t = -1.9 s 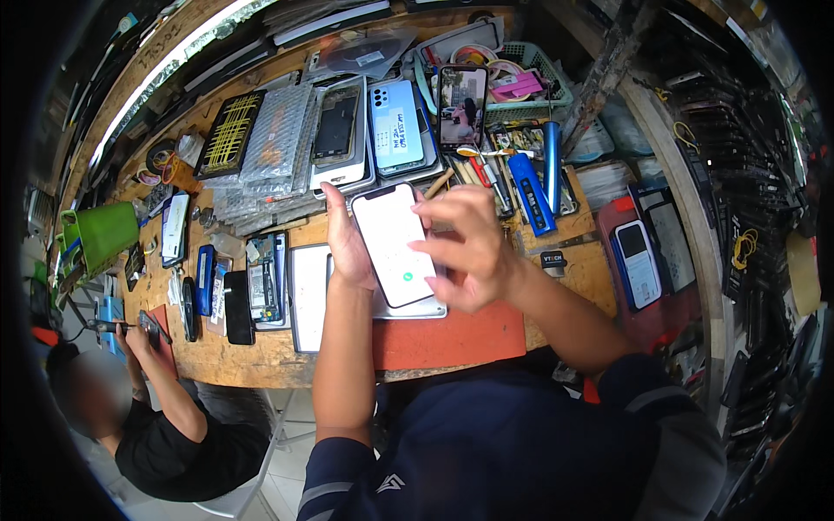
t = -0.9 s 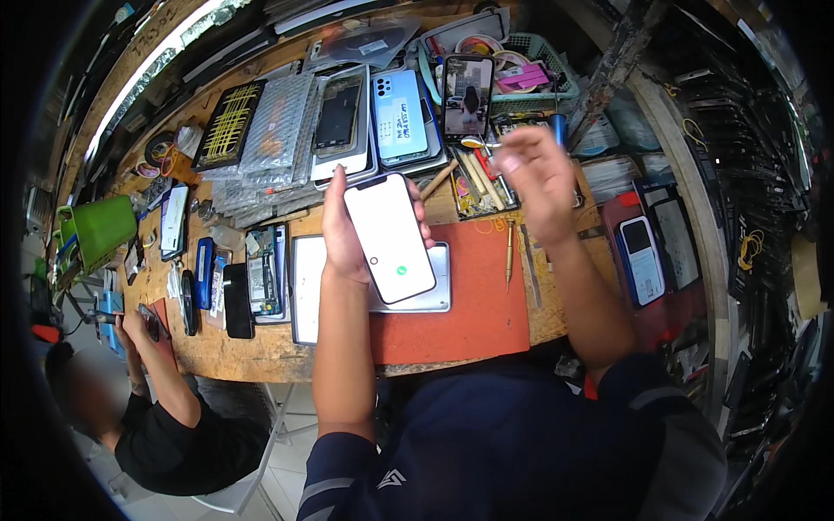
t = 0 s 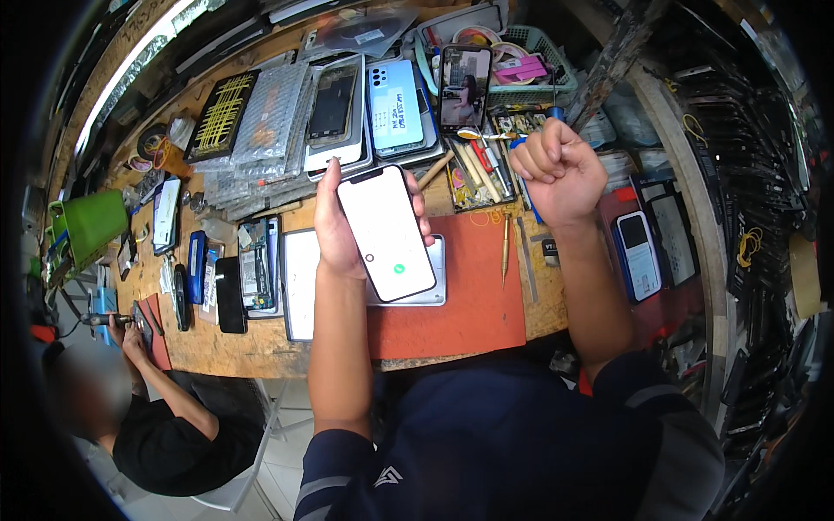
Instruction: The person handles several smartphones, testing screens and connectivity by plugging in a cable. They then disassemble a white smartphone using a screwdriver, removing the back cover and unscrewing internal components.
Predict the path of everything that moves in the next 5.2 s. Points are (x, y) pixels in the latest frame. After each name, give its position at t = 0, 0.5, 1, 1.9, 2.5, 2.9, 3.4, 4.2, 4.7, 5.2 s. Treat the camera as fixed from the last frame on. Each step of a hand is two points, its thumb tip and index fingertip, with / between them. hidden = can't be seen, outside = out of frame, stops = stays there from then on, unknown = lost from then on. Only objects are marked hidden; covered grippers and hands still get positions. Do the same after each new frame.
purple-edged smartphone: (387, 233) (383, 228) (414, 209) (473, 288) (430, 306) (430, 306) (430, 306) (451, 316) (451, 316) (452, 299)
silver tablet back cover: (387, 279) (387, 279) (387, 279) (354, 260) (357, 231) stops
left hand: (329, 161)/(411, 180) (324, 161)/(401, 173) (336, 167)/(409, 152) (337, 299)/(342, 291) (393, 358)/(386, 334) (361, 378)/(363, 370) (288, 334)/(283, 330) (420, 344)/(416, 286) (416, 337)/(396, 284) (442, 310)/(435, 267)
right hand: (562, 147)/(564, 156) (535, 152)/(545, 162) (451, 277)/(483, 204) (500, 339)/(510, 288) (472, 346)/(482, 304) (497, 314)/(496, 310) (511, 314)/(513, 307) (493, 338)/(473, 292) (492, 337)/(476, 295) (452, 389)/(443, 356)

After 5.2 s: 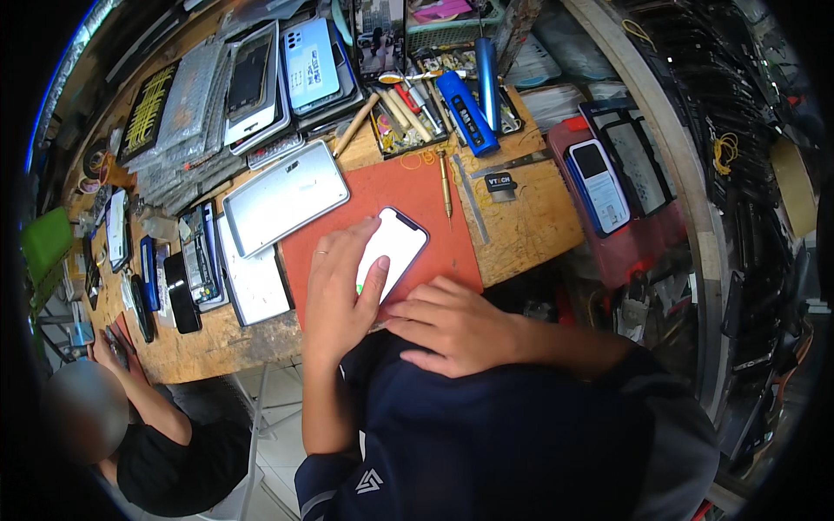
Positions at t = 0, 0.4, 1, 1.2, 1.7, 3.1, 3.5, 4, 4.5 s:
purple-edged smartphone: (392, 253) (381, 265) (380, 277) (380, 281) (371, 279) (359, 278) (353, 279) (369, 272) (363, 275)
brass screwdriver: (444, 185) (444, 185) (444, 185) (455, 177) (434, 254) (369, 271) (362, 275) (454, 172) (405, 249)
left hand: (384, 267)/(369, 221) (370, 324)/(337, 274) (345, 322)/(331, 290) (323, 303)/(323, 289) (306, 288)/(294, 263) (304, 277)/(297, 252) (304, 277)/(296, 251) (302, 276)/(294, 260) (301, 278)/(293, 263)
right hand: (411, 354)/(393, 318) (438, 264)/(427, 227) (439, 231)/(435, 205) (453, 196)/(465, 184) (441, 265)/(439, 257) (382, 275)/(374, 262) (378, 275)/(373, 264) (433, 195)/(435, 191) (413, 258)/(409, 245)

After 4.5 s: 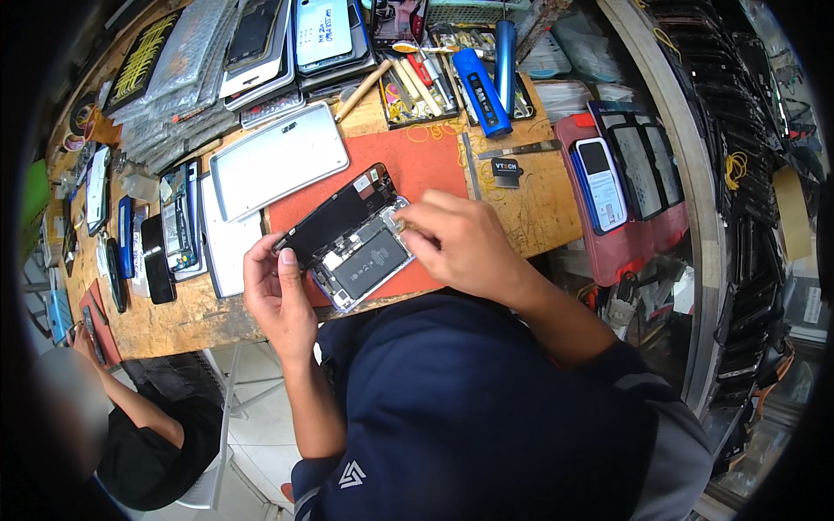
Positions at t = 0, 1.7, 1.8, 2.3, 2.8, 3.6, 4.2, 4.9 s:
brass screwdriver: (403, 225) (413, 187) (410, 187) (412, 175) (423, 157) (409, 166) (417, 172) (420, 181)
left hand: (287, 249)/(280, 232) (290, 260)/(271, 235) (291, 259)/(271, 233) (291, 255)/(272, 229) (290, 251)/(266, 220) (290, 251)/(270, 223) (289, 261)/(270, 237) (289, 277)/(268, 254)
right hand: (410, 236)/(407, 222) (394, 200)/(388, 181) (393, 203)/(388, 181) (389, 203)/(388, 181) (399, 165)/(387, 160) (386, 183)/(388, 176) (394, 186)/(397, 188) (407, 196)/(396, 189)

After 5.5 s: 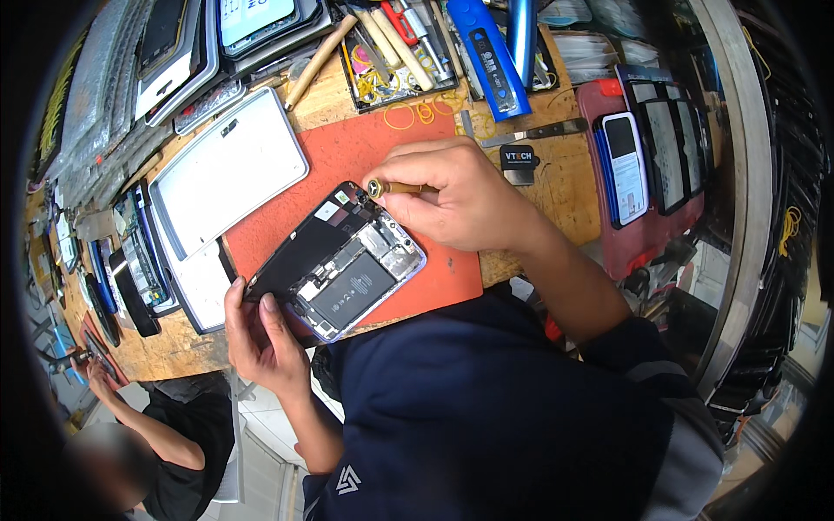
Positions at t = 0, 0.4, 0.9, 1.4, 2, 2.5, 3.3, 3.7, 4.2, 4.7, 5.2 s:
purple-edged smartphone: (341, 271) (339, 269) (340, 269) (337, 266) (340, 264) (339, 263) (339, 259) (336, 247) (340, 252) (356, 249) (354, 269)
brass screwdriver: (400, 188) (399, 182) (399, 177) (393, 179) (395, 179) (392, 178) (403, 164) (395, 136) (422, 69) (424, 103) (512, 138)
right hand: (387, 198)/(372, 189) (381, 195)/(382, 189) (377, 191)/(400, 190) (377, 195)/(376, 185) (377, 194)/(370, 181) (379, 191)/(371, 180) (379, 180)/(378, 172) (373, 150)/(358, 141) (400, 76)/(388, 91) (401, 107)/(400, 101) (467, 140)/(448, 123)

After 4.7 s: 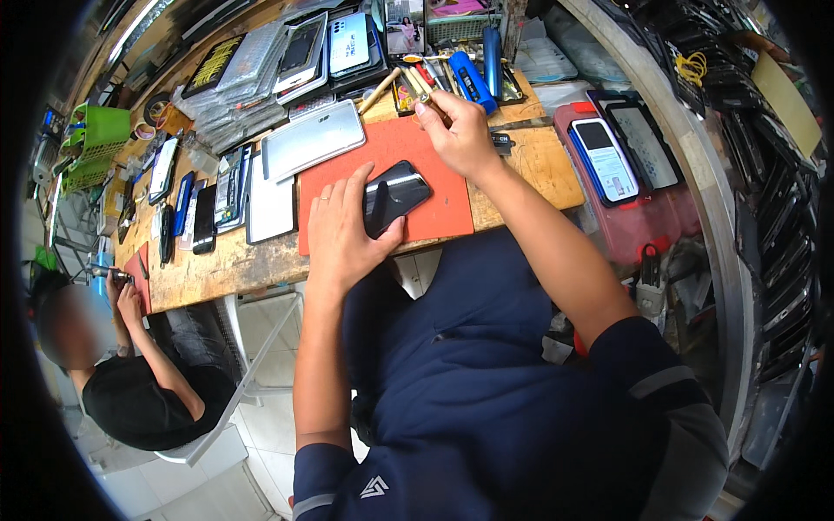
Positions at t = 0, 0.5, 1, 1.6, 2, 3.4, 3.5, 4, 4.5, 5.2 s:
purple-edged smartphone: (386, 199) (381, 211) (372, 209) (370, 213) (371, 213) (365, 206) (365, 206) (362, 209) (374, 213) (368, 203)
brass screwdriver: (433, 107) (470, 103) (456, 123) (423, 191) (425, 190) (380, 229) (374, 232) (386, 206) (410, 138) (402, 139)
left hand: (393, 223)/(369, 165) (363, 276)/(299, 205) (331, 238)/(325, 220) (313, 218)/(314, 212) (316, 219)/(314, 211) (311, 215)/(305, 197) (312, 216)/(306, 198) (312, 211)/(309, 194) (343, 237)/(339, 220) (354, 242)/(352, 219)
right hand: (418, 105)/(420, 109) (445, 106)/(438, 104) (440, 130)/(436, 121) (425, 194)/(416, 183) (422, 198)/(416, 184) (394, 229)/(380, 212) (388, 232)/(373, 214) (395, 197)/(369, 179) (400, 149)/(386, 146) (388, 148)/(374, 141)

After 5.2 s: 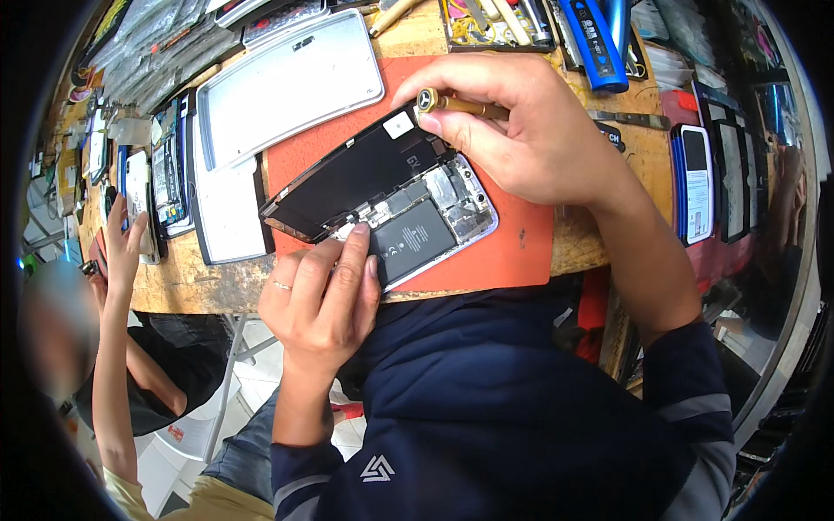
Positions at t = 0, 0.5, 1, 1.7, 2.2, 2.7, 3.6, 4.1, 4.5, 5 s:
brass screwdriver: (461, 104) (465, 104) (471, 111) (474, 112) (475, 114) (474, 114) (478, 115) (478, 120) (470, 122) (466, 123)
left hand: (362, 257)/(360, 229) (365, 263)/(359, 228) (364, 262)/(361, 226) (360, 263)/(362, 228) (362, 261)/(361, 229) (359, 262)/(360, 228) (375, 262)/(381, 222) (341, 256)/(347, 214) (352, 267)/(362, 218) (362, 266)/(369, 220)
right hand: (432, 117)/(405, 100) (429, 118)/(411, 105) (437, 124)/(418, 112) (438, 124)/(418, 108) (439, 127)/(419, 114) (438, 127)/(418, 114) (458, 133)/(436, 118) (451, 135)/(422, 127) (443, 136)/(417, 122) (439, 134)/(412, 118)

